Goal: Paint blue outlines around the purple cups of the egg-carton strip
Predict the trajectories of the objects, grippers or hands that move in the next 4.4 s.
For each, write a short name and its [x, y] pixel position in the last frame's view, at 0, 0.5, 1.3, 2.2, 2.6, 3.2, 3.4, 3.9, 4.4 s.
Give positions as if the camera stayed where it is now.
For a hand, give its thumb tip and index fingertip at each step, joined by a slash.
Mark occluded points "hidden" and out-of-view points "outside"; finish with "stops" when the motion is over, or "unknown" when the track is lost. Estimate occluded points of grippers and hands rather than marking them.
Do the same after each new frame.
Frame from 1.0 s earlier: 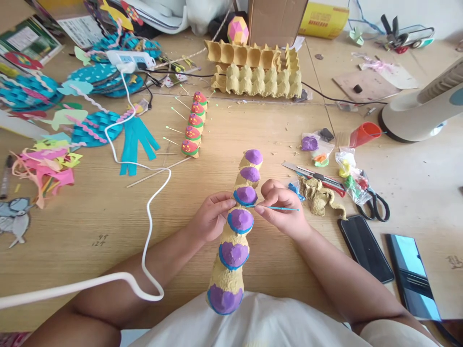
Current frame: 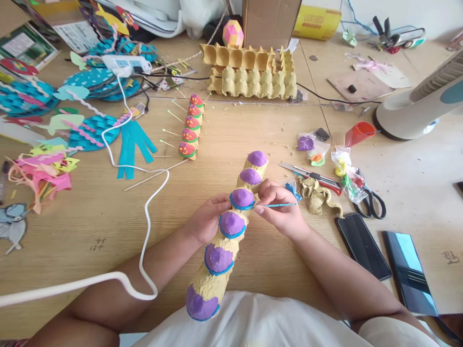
egg-carton strip with purple cups: [231, 225] [234, 225] [232, 218] [243, 218] stops
thin blue brush tool: [276, 205] [277, 203] [277, 196] [276, 201] [276, 200] [275, 200] [275, 199] [273, 200] [269, 200]
left hand: [234, 202]/[236, 207] [236, 202]/[238, 206] [234, 196]/[240, 200] [240, 199]/[244, 200] [239, 200]/[243, 200] [239, 200]/[244, 198] [239, 200]/[244, 198] [239, 201]/[244, 198] [242, 201]/[243, 202]
right hand: [253, 208]/[262, 211] [253, 207]/[265, 209] [263, 190]/[258, 198] [257, 195]/[254, 201] [260, 194]/[255, 201] [258, 193]/[255, 200] [257, 193]/[255, 199] [251, 198]/[250, 197] [247, 202]/[248, 201]

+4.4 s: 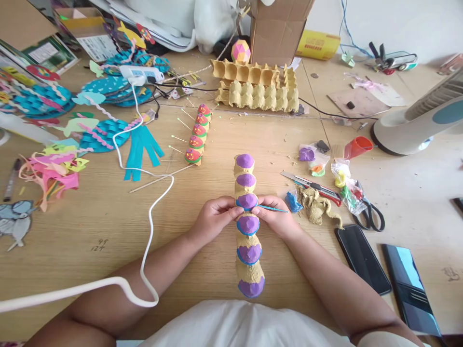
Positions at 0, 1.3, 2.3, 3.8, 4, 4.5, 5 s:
left hand: [244, 209]/[245, 209] [235, 201]/[242, 209] [239, 204]/[242, 201] [240, 208]/[241, 209] [240, 206]/[243, 207] stops

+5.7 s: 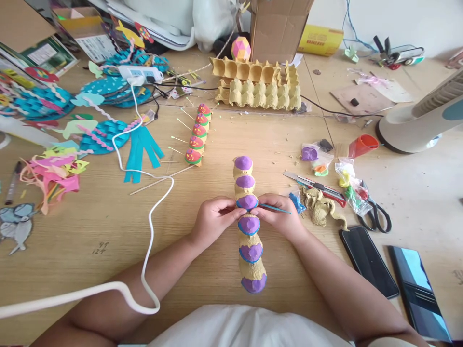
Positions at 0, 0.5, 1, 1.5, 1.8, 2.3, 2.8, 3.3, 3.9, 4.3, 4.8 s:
egg-carton strip with purple cups: [249, 225] [249, 225] [247, 226] [248, 226] [247, 227] [248, 228] [247, 227] [246, 222] [243, 219] [245, 220] [244, 216]
thin blue brush tool: [273, 208] [273, 209] [274, 209] [273, 209] [273, 208] [274, 209] [275, 209] [279, 208] [274, 208] [278, 205] [276, 196]
left hand: [245, 208]/[241, 213] [247, 209]/[243, 213] [243, 209]/[243, 208] [241, 206]/[244, 207] [238, 205]/[242, 206] [240, 206]/[242, 207] [241, 206]/[243, 206] [241, 204]/[242, 203] [239, 201]/[241, 202] [239, 202]/[241, 200] [237, 199]/[239, 197]
right hand: [249, 212]/[250, 208] [248, 211]/[251, 210] [251, 211]/[252, 209] [254, 211]/[253, 206] [258, 206]/[253, 207] [257, 208]/[255, 207] [257, 208]/[255, 207] [260, 198]/[256, 204] [256, 209]/[259, 206] [261, 205]/[265, 208] [265, 195]/[265, 196]

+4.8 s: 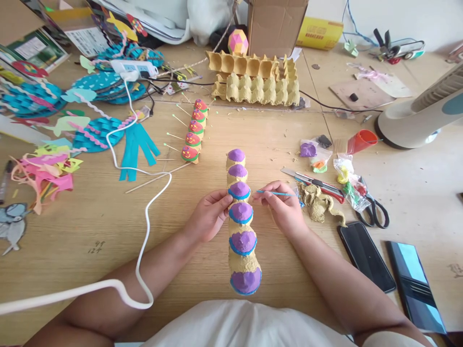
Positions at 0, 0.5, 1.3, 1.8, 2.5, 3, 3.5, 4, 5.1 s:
egg-carton strip with purple cups: [241, 213] [245, 219] [245, 222] [245, 223] [243, 221] [241, 223] [241, 225] stops
thin blue brush tool: [273, 193] [268, 202] [272, 207] [271, 207] [270, 207] [272, 210] stops
left hand: [234, 196]/[236, 194] [238, 201]/[238, 199] [239, 203]/[238, 203] [239, 204]/[238, 204] [236, 202]/[236, 201] [236, 202]/[236, 203] [236, 202]/[236, 207] [237, 204]/[236, 207] [239, 206]/[236, 208]
right hand: [263, 192]/[262, 192] [253, 206]/[255, 205] [253, 209]/[263, 212] [253, 208]/[264, 212] [256, 208]/[265, 211] [254, 210]/[263, 214] stops

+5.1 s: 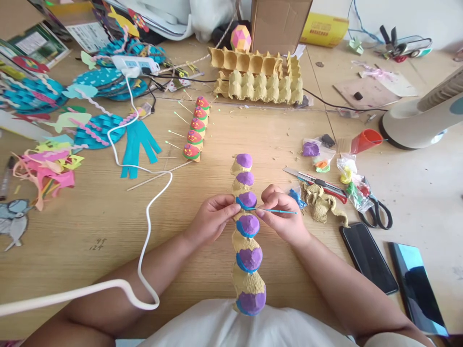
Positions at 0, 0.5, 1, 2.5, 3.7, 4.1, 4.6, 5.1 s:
thin blue brush tool: [276, 211] [275, 210] [274, 213] [282, 193] [276, 207] stops
left hand: [241, 205]/[238, 207] [240, 204]/[243, 209] [244, 206]/[246, 212] [235, 194]/[239, 199] [239, 195]/[244, 200] stops
right hand: [255, 211]/[265, 216] [255, 210]/[265, 215] [252, 211]/[263, 217] [270, 186]/[267, 189] [257, 204]/[256, 202] [259, 198]/[257, 204] stops

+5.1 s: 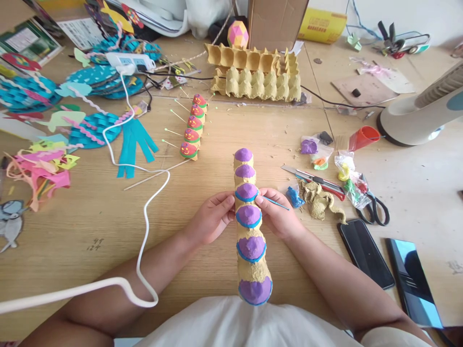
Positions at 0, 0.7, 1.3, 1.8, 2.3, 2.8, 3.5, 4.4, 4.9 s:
thin blue brush tool: [274, 202] [272, 203] [271, 205] [273, 206] [273, 209] [273, 205] [274, 205] [273, 202] [264, 203]
right hand: [256, 198]/[254, 199] [251, 202]/[252, 201] [250, 205]/[251, 202] [248, 209]/[252, 205] [244, 209]/[253, 213] [252, 201]/[251, 206] [254, 200]/[252, 204] [253, 198]/[251, 200] [255, 198]/[253, 200]

